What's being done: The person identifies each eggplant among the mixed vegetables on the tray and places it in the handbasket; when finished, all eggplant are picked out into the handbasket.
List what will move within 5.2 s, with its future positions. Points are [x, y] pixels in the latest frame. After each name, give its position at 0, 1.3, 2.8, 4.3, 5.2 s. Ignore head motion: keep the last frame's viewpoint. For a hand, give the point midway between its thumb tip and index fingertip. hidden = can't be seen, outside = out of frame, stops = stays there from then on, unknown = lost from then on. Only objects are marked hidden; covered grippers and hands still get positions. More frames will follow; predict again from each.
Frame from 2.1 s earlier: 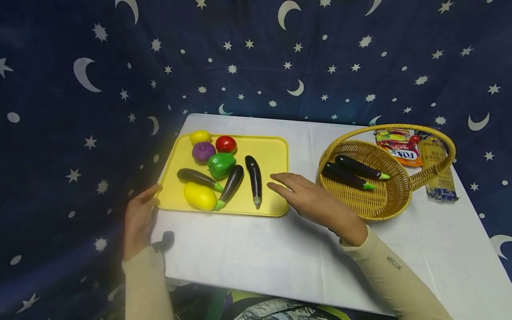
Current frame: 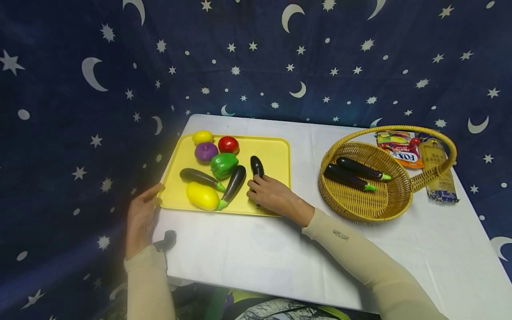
dark purple toy eggplant with a dull stem: [258, 176] [263, 175] [278, 182] [363, 180] [351, 179]
right hand: [256, 195] [262, 187] [286, 183] [383, 177] [359, 176]

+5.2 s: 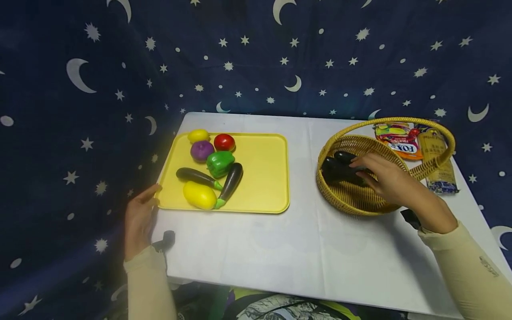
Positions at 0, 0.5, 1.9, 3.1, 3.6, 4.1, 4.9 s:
right hand: [356, 171] [363, 180] [372, 174] [370, 173] [372, 175] [372, 174] [348, 168]

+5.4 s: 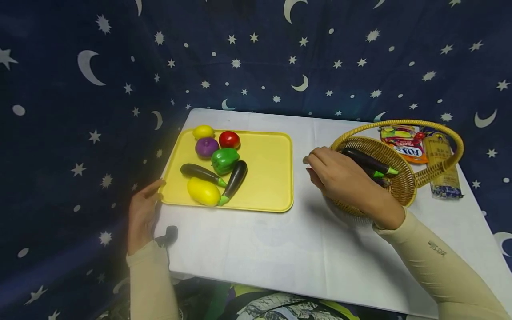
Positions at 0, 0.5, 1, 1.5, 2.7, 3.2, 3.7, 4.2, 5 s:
dark purple toy eggplant with a green stem: [235, 181] [235, 181] [235, 181] [233, 183] [243, 187] [251, 181] [264, 174] [280, 172] [324, 168]
right hand: [309, 168] [257, 172] [245, 170] [240, 172] [252, 176] [259, 173] [278, 172] [292, 171] [338, 167]

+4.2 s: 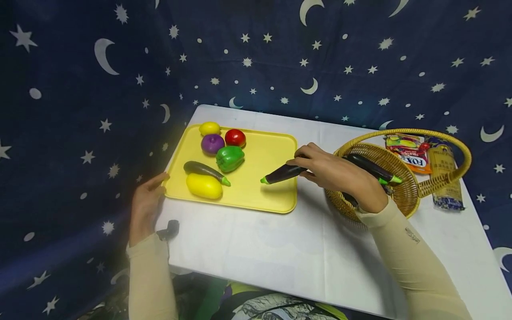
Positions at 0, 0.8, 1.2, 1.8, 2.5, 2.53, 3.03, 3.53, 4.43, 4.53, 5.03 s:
dark purple toy eggplant with a green stem: [285, 172] [331, 172] [374, 168] [360, 182] [362, 183] [362, 184] [361, 191] [360, 192] [359, 195] [359, 195] [365, 197]
right hand: [298, 173] [346, 172] [395, 170] [370, 183] [371, 184] [372, 184] [377, 187] unknown

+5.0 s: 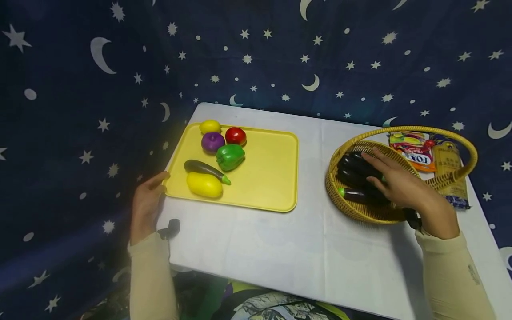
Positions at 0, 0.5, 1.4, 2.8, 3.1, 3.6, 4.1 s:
dark purple toy eggplant with a green stem: [206, 169] [206, 169] [205, 169] [247, 161] [350, 169] [378, 163] [371, 153]
right hand: [367, 166] [293, 177] [220, 176] [272, 169] [376, 184] [410, 172] [398, 156]

